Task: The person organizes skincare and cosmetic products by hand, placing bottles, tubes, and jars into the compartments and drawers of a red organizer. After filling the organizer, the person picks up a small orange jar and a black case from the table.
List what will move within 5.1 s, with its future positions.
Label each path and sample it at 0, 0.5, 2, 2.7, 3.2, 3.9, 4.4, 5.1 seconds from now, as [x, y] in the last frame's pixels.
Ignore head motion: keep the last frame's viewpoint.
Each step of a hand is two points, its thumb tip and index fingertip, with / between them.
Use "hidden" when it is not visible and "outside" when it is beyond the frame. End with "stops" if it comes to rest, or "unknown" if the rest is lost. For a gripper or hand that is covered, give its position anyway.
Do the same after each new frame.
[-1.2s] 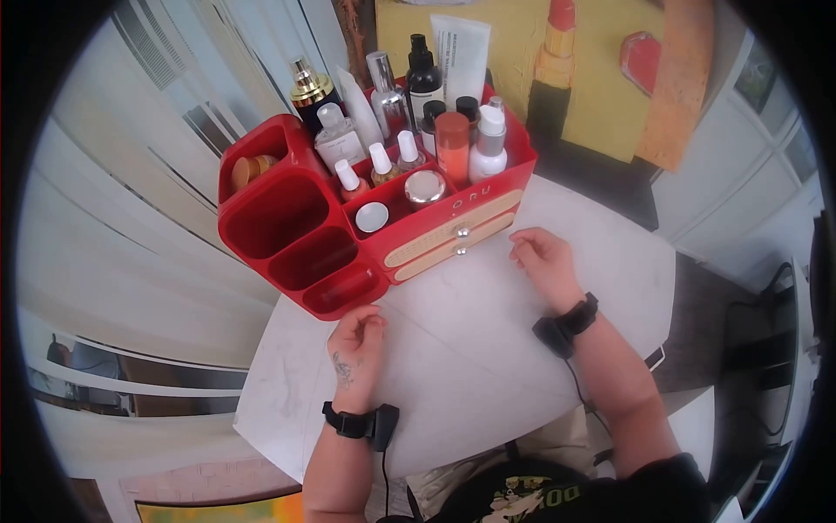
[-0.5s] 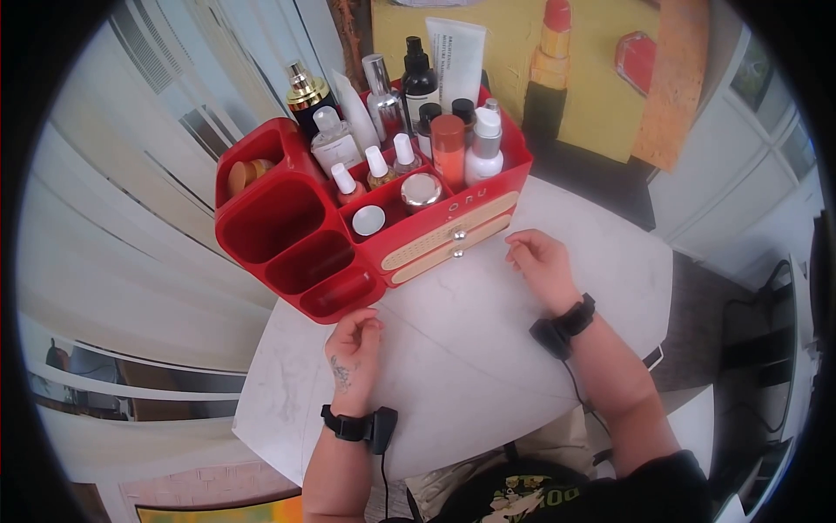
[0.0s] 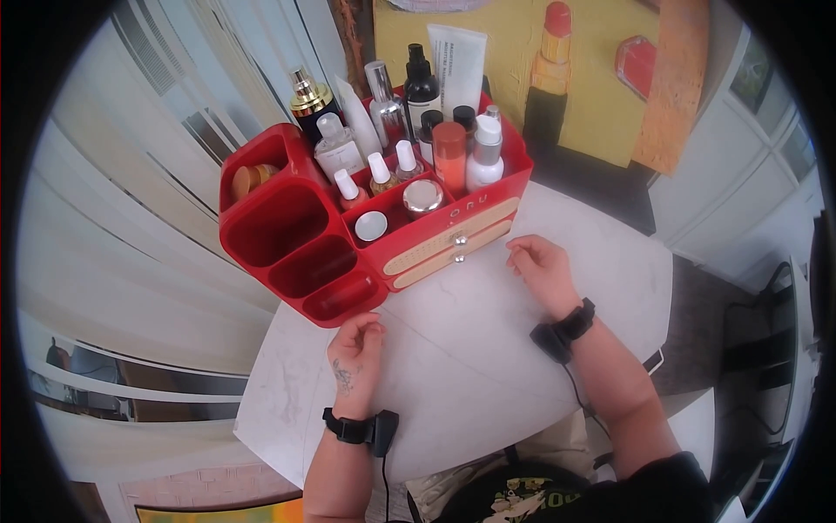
small orange jar: [253, 180] [253, 180] [253, 180] [253, 180] [253, 180] [253, 180] [253, 180] [265, 165]
left hand: [373, 327]/[376, 317] [373, 327]/[377, 317] [369, 325]/[377, 319] [369, 326]/[377, 319] [370, 325]/[377, 320] [375, 327]/[374, 318] [215, 183]/[199, 163] [266, 170]/[239, 192]

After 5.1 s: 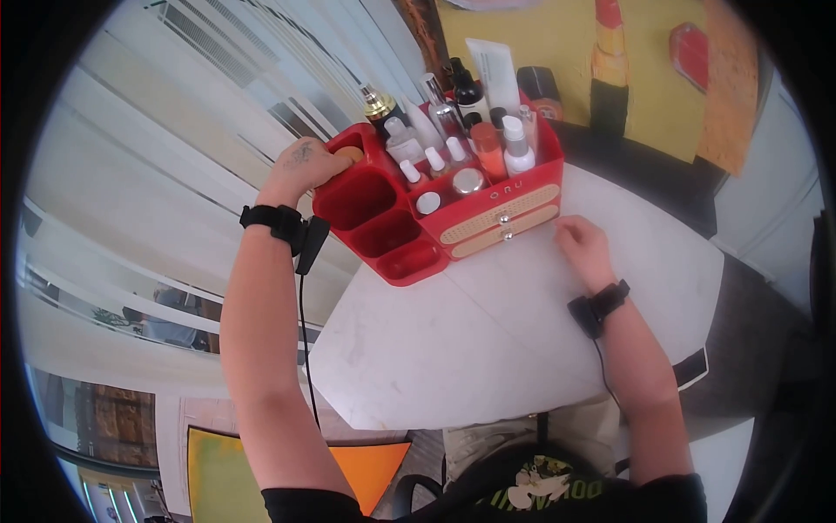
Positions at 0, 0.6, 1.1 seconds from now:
small orange jar: [347, 156] [334, 148] [321, 141]
left hand: [348, 160]/[327, 175] [355, 156]/[335, 163] [311, 152]/[292, 134]

